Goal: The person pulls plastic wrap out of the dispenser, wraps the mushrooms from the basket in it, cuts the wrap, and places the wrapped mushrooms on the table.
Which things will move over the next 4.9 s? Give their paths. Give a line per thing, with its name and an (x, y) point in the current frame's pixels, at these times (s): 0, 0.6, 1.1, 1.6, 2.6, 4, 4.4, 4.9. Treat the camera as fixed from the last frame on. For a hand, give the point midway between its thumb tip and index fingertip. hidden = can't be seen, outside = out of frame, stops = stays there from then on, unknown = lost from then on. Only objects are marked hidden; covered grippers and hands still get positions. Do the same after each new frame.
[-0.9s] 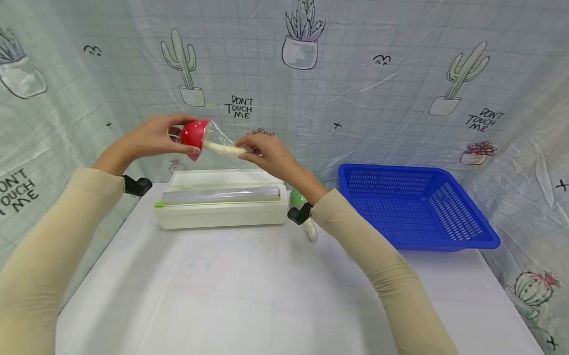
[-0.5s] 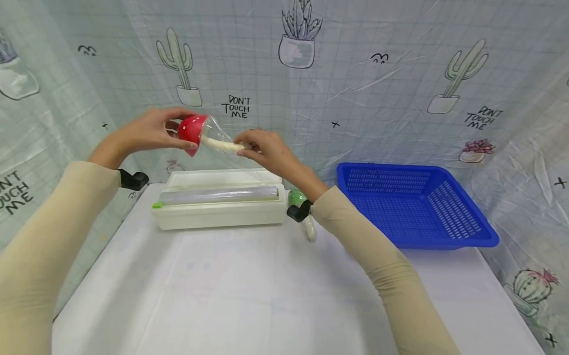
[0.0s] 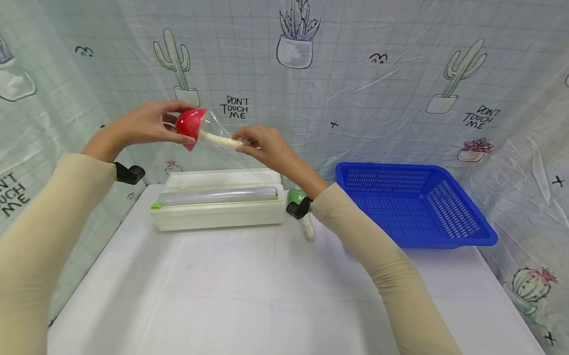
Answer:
red-capped toy mushroom: (201, 133) (200, 129) (198, 124) (199, 121) (195, 115) (217, 201) (218, 203) (212, 198)
clear plastic wrap sheet: (215, 131) (214, 127) (213, 123) (214, 120) (211, 115) (234, 202) (236, 203) (229, 200)
left hand: (192, 126) (191, 120) (189, 114) (188, 109) (184, 103) unknown
right hand: (232, 145) (232, 141) (232, 138) (233, 136) (230, 132) (231, 187) stops

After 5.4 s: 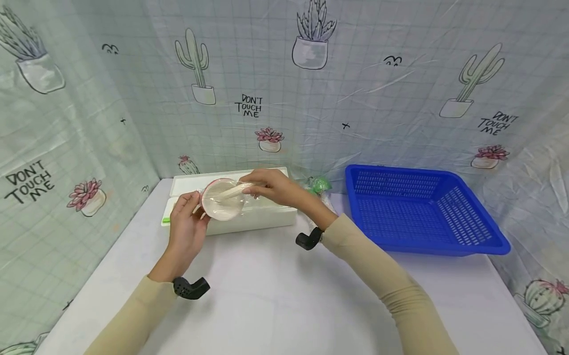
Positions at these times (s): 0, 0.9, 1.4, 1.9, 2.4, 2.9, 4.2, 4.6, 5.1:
red-capped toy mushroom: (225, 196) (225, 192) (224, 191) (219, 189) (219, 190) (221, 190) (224, 172) (225, 162) (227, 141)
white plastic wrap dispenser: (235, 208) (235, 208) (235, 208) (235, 208) (235, 208) (235, 208) (230, 214) (227, 209) (221, 203)
clear plastic wrap sheet: (242, 198) (240, 195) (240, 193) (238, 192) (238, 190) (238, 191) (234, 173) (235, 165) (238, 147)
left hand: (194, 193) (218, 198) (216, 195) (214, 194) (214, 195) (219, 194) (217, 168) (217, 156) (220, 131)
right hand: (240, 188) (246, 186) (249, 182) (255, 181) (249, 180) (246, 177) (242, 175) (245, 172) (245, 157)

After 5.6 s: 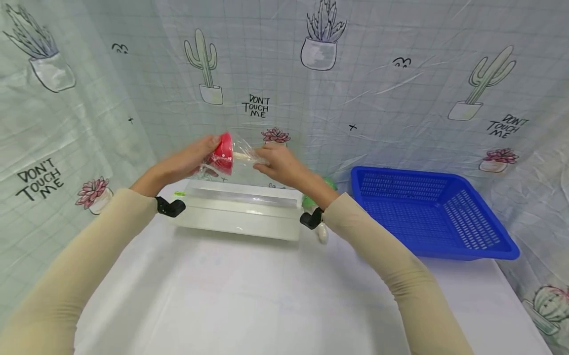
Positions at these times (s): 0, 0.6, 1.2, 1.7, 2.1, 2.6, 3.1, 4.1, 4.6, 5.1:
red-capped toy mushroom: (230, 155) (227, 172) (224, 213) (232, 221) (238, 212) (244, 187) (237, 184) (238, 236) (241, 243) (236, 242)
white plastic wrap dispenser: (238, 211) (240, 215) (243, 231) (240, 235) (240, 225) (248, 203) (249, 206) (245, 200) stops
clear plastic wrap sheet: (242, 158) (240, 178) (244, 213) (244, 224) (252, 220) (258, 194) (255, 189) (256, 248) (256, 251) (246, 249)
left hand: (221, 142) (222, 175) (219, 212) (226, 215) (232, 204) (237, 179) (231, 181) (219, 222) (230, 236) (224, 231)
right hand: (250, 162) (247, 177) (245, 218) (251, 224) (256, 214) (261, 190) (262, 187) (269, 228) (271, 246) (262, 242)

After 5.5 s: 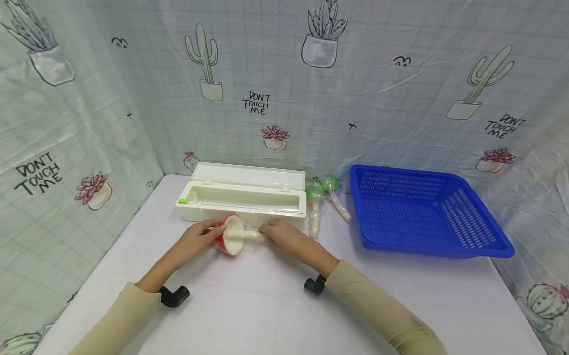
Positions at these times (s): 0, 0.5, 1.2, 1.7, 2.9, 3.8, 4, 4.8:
red-capped toy mushroom: (236, 236) (234, 236) (234, 236) (234, 236) (234, 236) (227, 232) stops
clear plastic wrap sheet: (249, 236) (236, 227) (236, 227) (236, 227) (236, 227) (233, 220) (232, 228) (228, 229)
left hand: (220, 225) (187, 195) (190, 196) (190, 196) (192, 197) (198, 219) (205, 231) (201, 233)
right hand: (260, 236) (252, 222) (204, 197) (187, 205) unknown

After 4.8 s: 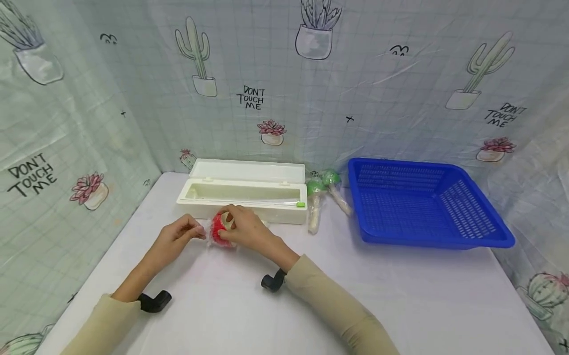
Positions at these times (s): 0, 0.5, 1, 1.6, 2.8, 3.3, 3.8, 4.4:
red-capped toy mushroom: (224, 230) (224, 231) (228, 235) (240, 237) (250, 246) (251, 238) (252, 244) (260, 242)
clear plastic wrap sheet: (215, 233) (224, 234) (231, 234) (243, 239) (262, 242) (258, 239) (261, 242) (262, 242)
left hand: (198, 231) (212, 233) (217, 231) (238, 230) (253, 248) (245, 224) (253, 242) (257, 223)
right hand: (217, 225) (220, 221) (241, 218) (249, 226) (281, 230) (277, 240) (273, 243) (269, 240)

